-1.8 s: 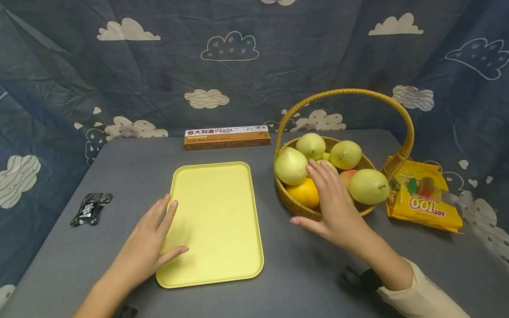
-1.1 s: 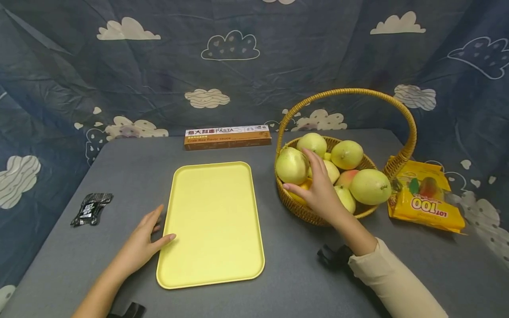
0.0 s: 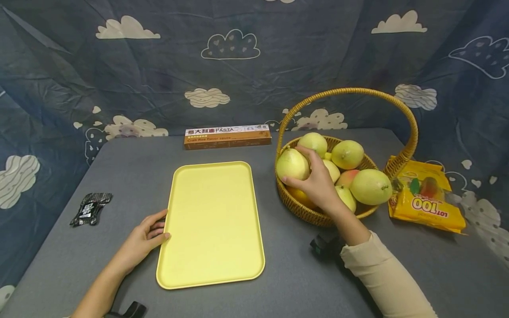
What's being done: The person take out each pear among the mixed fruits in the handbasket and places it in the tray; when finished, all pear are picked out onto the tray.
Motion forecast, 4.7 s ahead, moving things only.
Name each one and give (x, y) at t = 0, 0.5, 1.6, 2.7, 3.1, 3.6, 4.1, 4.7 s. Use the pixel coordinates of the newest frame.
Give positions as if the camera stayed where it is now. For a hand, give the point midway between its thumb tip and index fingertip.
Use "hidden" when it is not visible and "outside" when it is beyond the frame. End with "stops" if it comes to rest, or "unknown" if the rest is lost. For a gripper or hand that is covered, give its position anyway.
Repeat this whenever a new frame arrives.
yellow-green pear: (292, 165) (266, 165) (201, 172) stops
right hand: (297, 162) (273, 164) (207, 169) (217, 163) (279, 180) (355, 175) (372, 177) (374, 183)

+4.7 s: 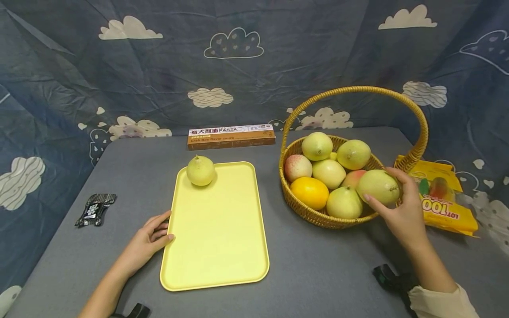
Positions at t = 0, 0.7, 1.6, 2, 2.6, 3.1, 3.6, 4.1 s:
yellow-green pear: (378, 188) (380, 186) (258, 169) (233, 164) (231, 168) stops
right hand: (381, 184) (385, 186) (265, 167) (239, 159) (236, 164) (235, 163) (242, 161) (299, 169)

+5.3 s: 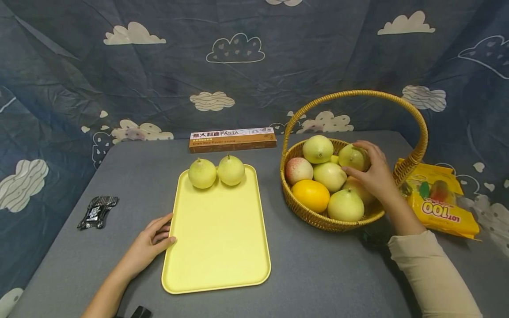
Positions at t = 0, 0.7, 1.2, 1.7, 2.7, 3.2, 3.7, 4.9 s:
yellow-green pear: (353, 158) (353, 159) (348, 164) (279, 177) (211, 201) (205, 200) stops
right hand: (353, 156) (354, 156) (352, 159) (285, 172) (213, 194) (206, 194) (224, 187) (320, 140)

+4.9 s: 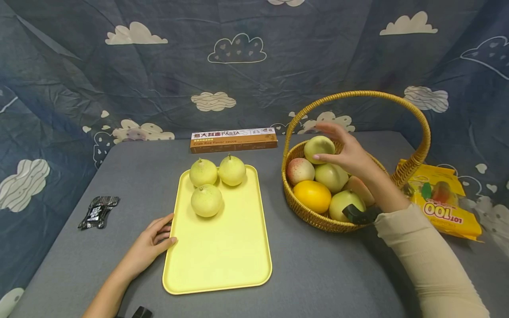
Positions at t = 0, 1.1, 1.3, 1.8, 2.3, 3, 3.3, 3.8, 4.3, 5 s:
yellow-green pear: (320, 149) (319, 151) (319, 150) (321, 154) (303, 164) (244, 194) (242, 197) (240, 198) stops
right hand: (321, 141) (322, 150) (322, 149) (323, 147) (305, 158) (247, 186) (245, 189) (246, 192) (249, 191) (329, 188)

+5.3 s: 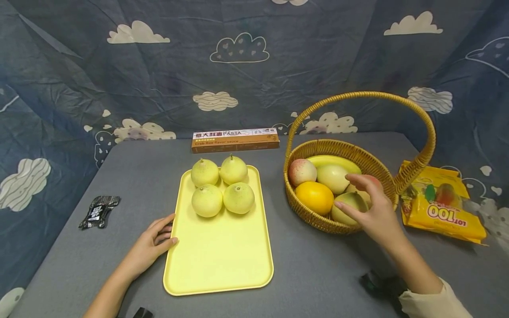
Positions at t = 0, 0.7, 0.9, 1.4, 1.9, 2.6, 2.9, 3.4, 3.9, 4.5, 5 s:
yellow-green pear: (350, 208) (350, 208) (349, 209) (349, 209) (352, 199) (269, 224) (235, 234) (213, 240) (206, 239) stops
right hand: (348, 192) (352, 199) (349, 202) (348, 204) (355, 193) (273, 222) (237, 232) (215, 236) (206, 236) (264, 203) (324, 172)

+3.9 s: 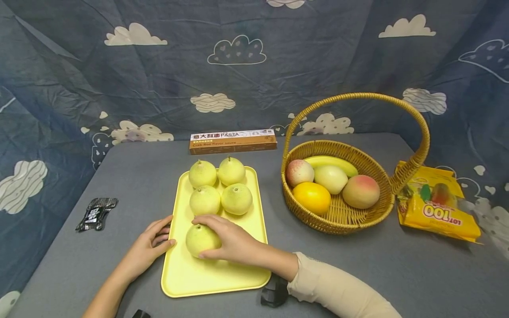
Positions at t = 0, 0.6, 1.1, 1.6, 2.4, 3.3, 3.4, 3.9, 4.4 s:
pale yellow-green pear: (331, 179) (331, 179) (331, 179) (331, 179) (329, 179) (330, 170) (330, 166) (307, 179) (258, 228)
right hand: (204, 237) (261, 204) (321, 172) (331, 168) (332, 169) (336, 164) (336, 162) (316, 177) (269, 221)

